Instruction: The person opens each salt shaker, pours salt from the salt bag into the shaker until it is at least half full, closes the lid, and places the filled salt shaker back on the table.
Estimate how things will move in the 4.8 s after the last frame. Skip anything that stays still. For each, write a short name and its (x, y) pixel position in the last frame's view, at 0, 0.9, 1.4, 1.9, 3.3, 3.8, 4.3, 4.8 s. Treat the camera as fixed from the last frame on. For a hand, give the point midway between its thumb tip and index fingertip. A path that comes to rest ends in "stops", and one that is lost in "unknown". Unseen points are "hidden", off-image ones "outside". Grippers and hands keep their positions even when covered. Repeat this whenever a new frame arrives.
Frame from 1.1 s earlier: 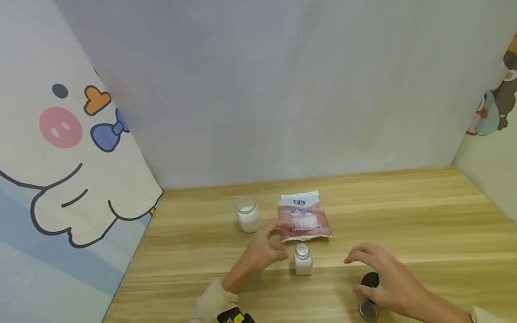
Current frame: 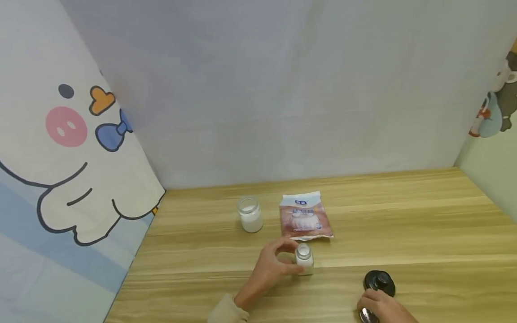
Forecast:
silver metal shaker lid: (368, 316) (349, 277) (319, 250) (308, 248) stops
right hand: (347, 312) (335, 269) (308, 245) (299, 244) stops

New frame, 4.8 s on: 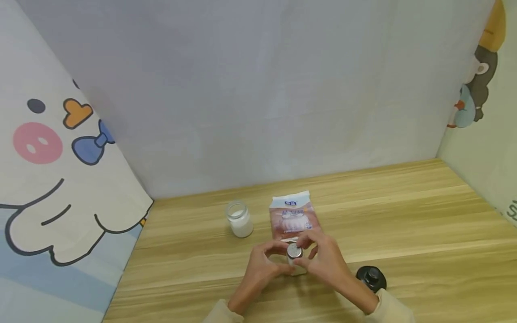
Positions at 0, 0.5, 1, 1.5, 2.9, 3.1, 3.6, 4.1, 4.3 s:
black round lid with knob: (371, 280) (371, 280) (371, 280) (371, 280) (371, 280) (372, 278) (365, 257) (321, 222) (300, 212)
left hand: (289, 252) (288, 252) (286, 248) (267, 233) (232, 212) (235, 210) stops
right hand: (290, 248) (285, 248) (292, 250) (315, 258) (359, 270) (354, 268) (349, 249) (315, 219) (298, 208)

